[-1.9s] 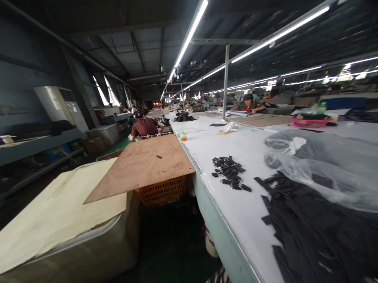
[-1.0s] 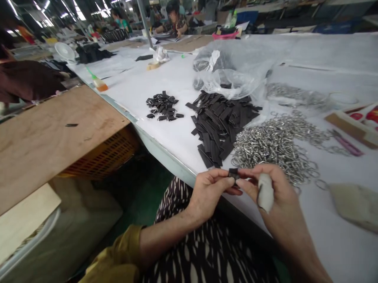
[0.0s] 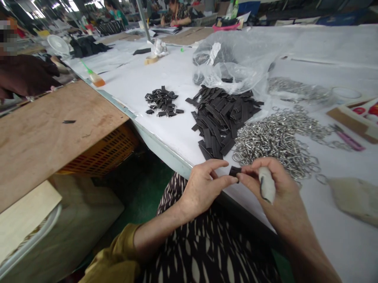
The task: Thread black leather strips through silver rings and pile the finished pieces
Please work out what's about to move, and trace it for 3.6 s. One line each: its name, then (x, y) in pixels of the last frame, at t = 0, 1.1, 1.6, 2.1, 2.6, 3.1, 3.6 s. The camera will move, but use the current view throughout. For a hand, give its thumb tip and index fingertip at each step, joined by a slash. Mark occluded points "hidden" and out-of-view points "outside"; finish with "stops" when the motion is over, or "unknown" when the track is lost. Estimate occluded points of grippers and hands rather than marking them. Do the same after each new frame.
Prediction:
folded black leather strip with silver ring: (234, 172) (225, 174) (230, 177) (253, 183) (261, 186) (258, 186) (251, 187)
awl with white wrapped handle: (266, 183) hidden hidden hidden outside outside (363, 214)
left hand: (239, 179)/(232, 168) (233, 173)/(232, 179) (235, 175)/(231, 178) (264, 186)/(256, 185) (272, 191)/(259, 187) (268, 189)/(261, 190) (259, 189)/(258, 193)

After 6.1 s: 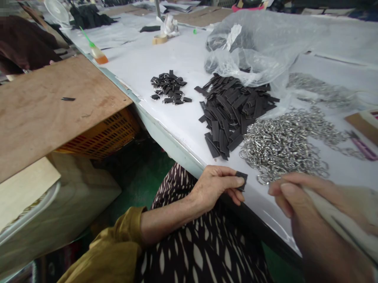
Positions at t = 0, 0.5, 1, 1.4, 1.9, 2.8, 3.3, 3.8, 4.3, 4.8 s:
folded black leather strip with silver ring: (241, 180) (244, 180) (243, 180) (222, 164) (190, 98) stops
awl with white wrapped handle: (337, 220) (290, 210) (287, 208) (291, 216) (313, 214) (270, 204) (313, 210) (305, 214) (286, 226) (270, 220)
black leather strip: hidden hidden hidden hidden hidden (249, 139) (253, 179) (255, 185) (247, 173) (242, 175)
silver ring: hidden hidden hidden hidden hidden hidden (272, 173) (261, 185) (251, 169) (242, 171)
left hand: (247, 181)/(245, 188) (252, 184)/(244, 182) (249, 184)/(246, 183) (226, 164)/(224, 165) (222, 121)/(223, 117) (243, 144)/(247, 144) (256, 183)/(256, 182) (246, 186)/(253, 189) (250, 176)/(247, 164) (245, 167)/(238, 169)
right hand: (280, 185)/(280, 182) (253, 185)/(258, 179) (253, 186)/(257, 181) (260, 191)/(255, 187) (282, 186)/(283, 182) (275, 193)/(263, 182) (284, 179)/(280, 174) (270, 194)/(263, 189) (264, 197)/(259, 191) (251, 196)/(248, 192)

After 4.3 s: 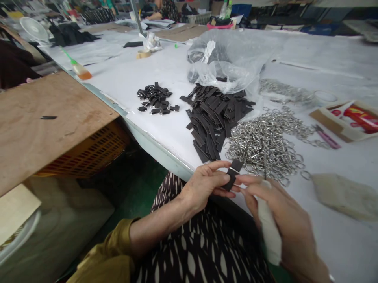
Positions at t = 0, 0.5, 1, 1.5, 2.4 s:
awl with white wrapped handle: (268, 220) (256, 216) (268, 205) (267, 200) (266, 199)
silver ring: (234, 170) (228, 173) (229, 181) (232, 181) hidden
left hand: (234, 177)/(232, 166) (229, 169)/(224, 171) (230, 174)/(229, 176) (234, 182)/(230, 180) (239, 185)/(239, 179)
right hand: (248, 195)/(243, 190) (238, 196)/(235, 192) (238, 181)/(244, 176) stops

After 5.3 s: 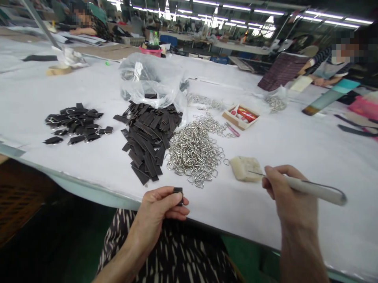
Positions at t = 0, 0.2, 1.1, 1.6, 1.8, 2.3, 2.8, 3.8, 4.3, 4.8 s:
awl with white wrapped handle: (301, 186) (293, 180) (259, 185) (234, 189) (231, 188) (224, 190) (222, 193) (218, 190) (216, 191) (213, 191)
black leather strip: (178, 194) (182, 195) (183, 196) (180, 199) (178, 199) (178, 200) (176, 201) (174, 201) (165, 201) (158, 199)
silver ring: (181, 203) (185, 203) (186, 204) (182, 207) (181, 208) (181, 209) (179, 210) hidden hidden hidden
left hand: (186, 192)/(186, 199) (189, 192)/(189, 199) (186, 196)/(188, 201) (183, 202)/(188, 203) (182, 203)/(187, 203) (181, 202)/(186, 202) (180, 201)/(182, 205) (178, 200)/(181, 204) (169, 199)/(172, 203) (162, 199)/(165, 203)

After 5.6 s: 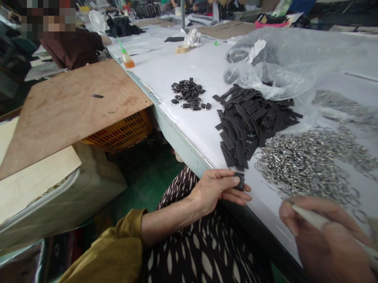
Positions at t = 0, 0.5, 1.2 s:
awl with white wrapped handle: (345, 241) (328, 238) (262, 220)
left hand: (247, 179)/(245, 184) (244, 179)/(240, 178) (240, 184)/(236, 177)

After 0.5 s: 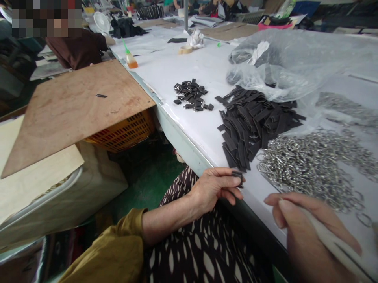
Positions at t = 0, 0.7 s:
awl with white wrapped handle: (331, 240) (264, 221)
right hand: (277, 203)/(276, 200) (244, 192)/(249, 184)

